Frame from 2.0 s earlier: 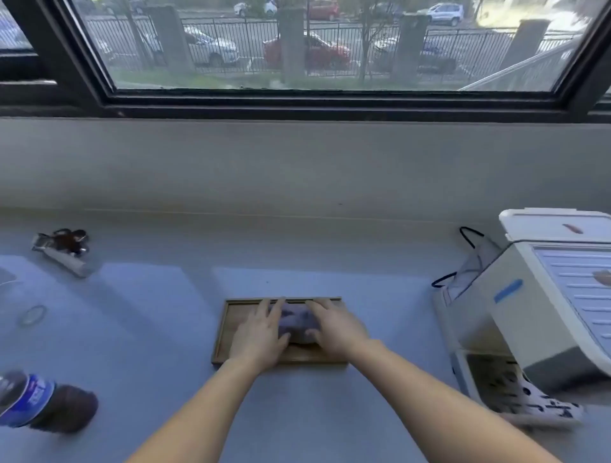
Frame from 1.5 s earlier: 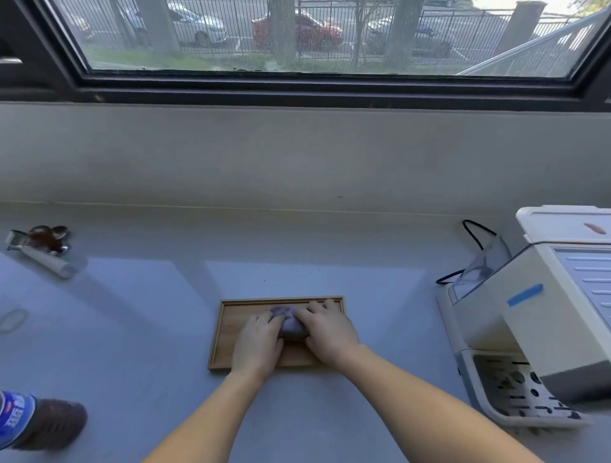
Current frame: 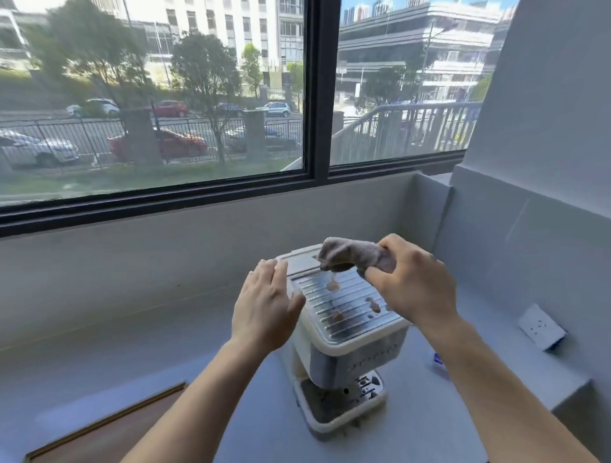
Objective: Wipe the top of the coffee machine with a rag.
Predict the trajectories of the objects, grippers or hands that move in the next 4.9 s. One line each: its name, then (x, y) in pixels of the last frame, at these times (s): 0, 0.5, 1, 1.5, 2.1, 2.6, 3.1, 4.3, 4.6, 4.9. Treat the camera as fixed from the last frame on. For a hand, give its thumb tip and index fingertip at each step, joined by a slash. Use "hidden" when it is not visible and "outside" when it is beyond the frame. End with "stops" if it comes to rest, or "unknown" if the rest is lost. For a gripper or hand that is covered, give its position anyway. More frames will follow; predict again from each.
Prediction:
grey rag: (355, 255) (358, 280) (368, 271) (378, 265) (360, 266) (358, 268) (363, 270) (377, 315) (364, 308) (355, 311)
left hand: (293, 285)/(282, 259) (301, 288)/(285, 263) (311, 291)/(293, 267) (310, 294)/(296, 282) (318, 288)/(304, 268) (338, 326)/(318, 309) (335, 330)/(332, 325) (331, 325)/(328, 328) stops
right hand: (368, 268)/(383, 255) (356, 298)/(349, 257) (375, 278)/(376, 261) (383, 270)/(381, 267) (366, 277)/(360, 256) (372, 283)/(363, 263) (375, 289)/(365, 271) (377, 323)/(374, 323) (363, 299)/(373, 309) (364, 325)/(354, 325)

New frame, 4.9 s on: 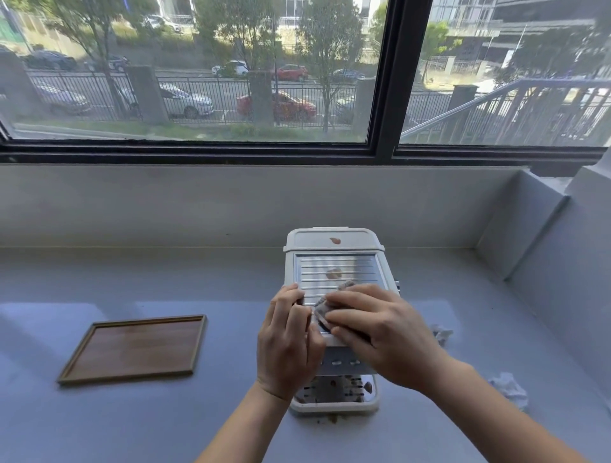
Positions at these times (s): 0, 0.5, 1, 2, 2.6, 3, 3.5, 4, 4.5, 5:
grey rag: (329, 306) (378, 294) (358, 278) (353, 275) (350, 236) (358, 235) (345, 241) (352, 228) (295, 238) (343, 243)
left hand: (305, 314)/(306, 315) (305, 316)/(305, 316) (341, 308)/(325, 302) (371, 328)/(367, 306) stops
right hand: (334, 324)/(327, 321) (386, 298)/(379, 297) (361, 273)/(354, 273) (354, 280)/(344, 273) (358, 239)/(353, 242) (367, 236)/(359, 241) (351, 245)/(348, 254) (355, 232)/(347, 230) (290, 231)/(284, 234) (337, 242)/(326, 241)

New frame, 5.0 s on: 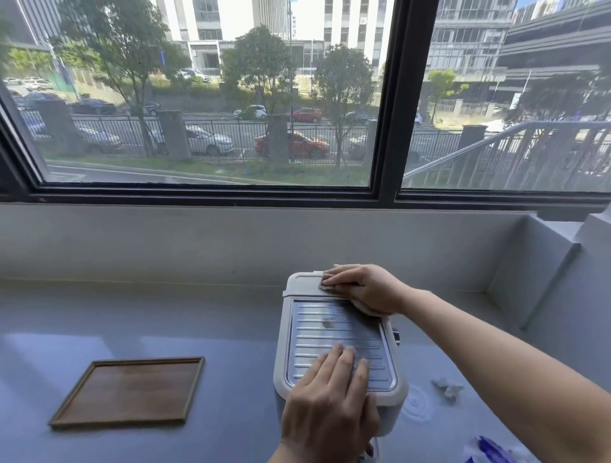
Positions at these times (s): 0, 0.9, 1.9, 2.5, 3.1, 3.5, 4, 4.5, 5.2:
grey rag: (342, 289) (350, 283) (351, 307) (358, 364) (342, 364) (328, 342) (323, 325) (311, 296) (292, 358)
left hand: (366, 390)/(364, 365) (366, 388)/(363, 364) (352, 382)/(350, 384) (361, 381)/(353, 348) (343, 383)/(353, 364) (321, 356)/(337, 339) (328, 333)/(338, 317) (317, 299)/(322, 295) (278, 352)/(287, 326)
right hand: (335, 288)/(324, 286) (354, 280)/(353, 291) (355, 304)/(352, 309) (351, 323)/(336, 314) (383, 373)/(372, 353) (378, 360)/(375, 324) (368, 360)/(369, 327) (377, 356)/(373, 325) (377, 356)/(373, 330)

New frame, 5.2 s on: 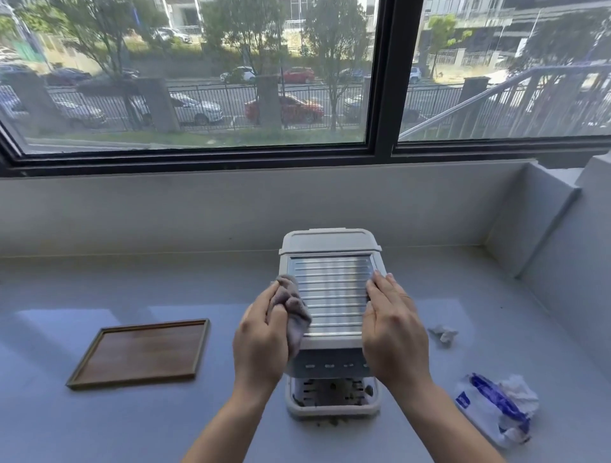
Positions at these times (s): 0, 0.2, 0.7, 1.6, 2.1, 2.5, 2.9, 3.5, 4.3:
grey rag: (291, 310) (291, 321) (378, 336) (380, 292) (354, 247) (293, 266) (361, 261) (353, 322) (376, 338)
left hand: (277, 306)/(285, 281) (275, 319)/(278, 296) (393, 341)/(389, 311) (349, 305)/(340, 268) (352, 305)/(340, 268) (349, 302)/(340, 273) (349, 303)/(335, 267) (322, 298)/(329, 294) (322, 305)/(318, 308)
right hand: (375, 305)/(371, 281) (376, 306)/(372, 281) (408, 290)/(394, 269) (388, 255)/(382, 246) (323, 220)/(344, 239) (266, 254)/(272, 255) (339, 227)/(345, 236) (354, 319)/(342, 303) (361, 305)/(364, 294)

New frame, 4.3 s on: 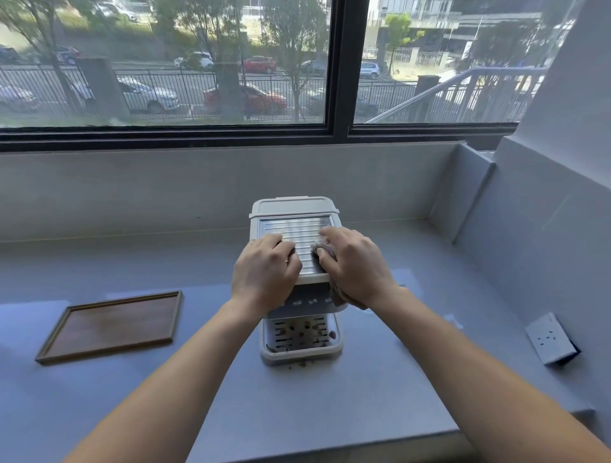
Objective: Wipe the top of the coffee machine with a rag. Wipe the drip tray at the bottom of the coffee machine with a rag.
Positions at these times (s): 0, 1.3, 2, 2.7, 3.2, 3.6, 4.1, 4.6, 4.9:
grey rag: (334, 275) (331, 384) (326, 377) (350, 361) (332, 343) (331, 347) (329, 346) (318, 342) (314, 333)
left hand: (289, 252)/(286, 257) (269, 378)/(254, 347) (261, 379)/(255, 347) (264, 379)/(254, 347) (266, 380)/(254, 346) stops
right hand: (321, 249)/(324, 242) (320, 393)/(337, 361) (323, 386)/(325, 374) (350, 370)/(356, 351) (330, 337)/(329, 323) (331, 330)/(327, 327) (330, 330)/(324, 326) (318, 349)/(316, 326) (318, 339)/(312, 326)

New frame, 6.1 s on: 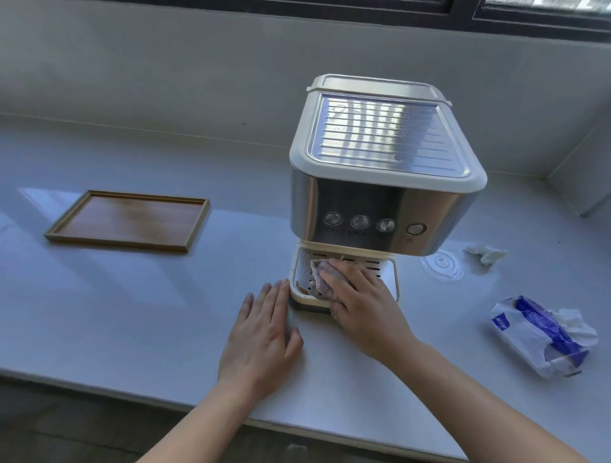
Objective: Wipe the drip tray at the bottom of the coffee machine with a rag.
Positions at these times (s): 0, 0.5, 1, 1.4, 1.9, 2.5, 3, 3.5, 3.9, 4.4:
grey rag: (325, 278) (339, 273) (295, 263) (311, 268) (307, 291) (358, 280) (332, 274) (311, 277) (333, 280) (319, 274)
right hand: (336, 296)/(325, 269) (353, 275)/(340, 266) (308, 266)/(292, 262) (325, 264)/(303, 267) (325, 297)/(301, 289) (374, 274)/(357, 277) (343, 279)/(331, 280) (318, 295)/(311, 257) (347, 294)/(338, 281) (313, 284)/(315, 263)

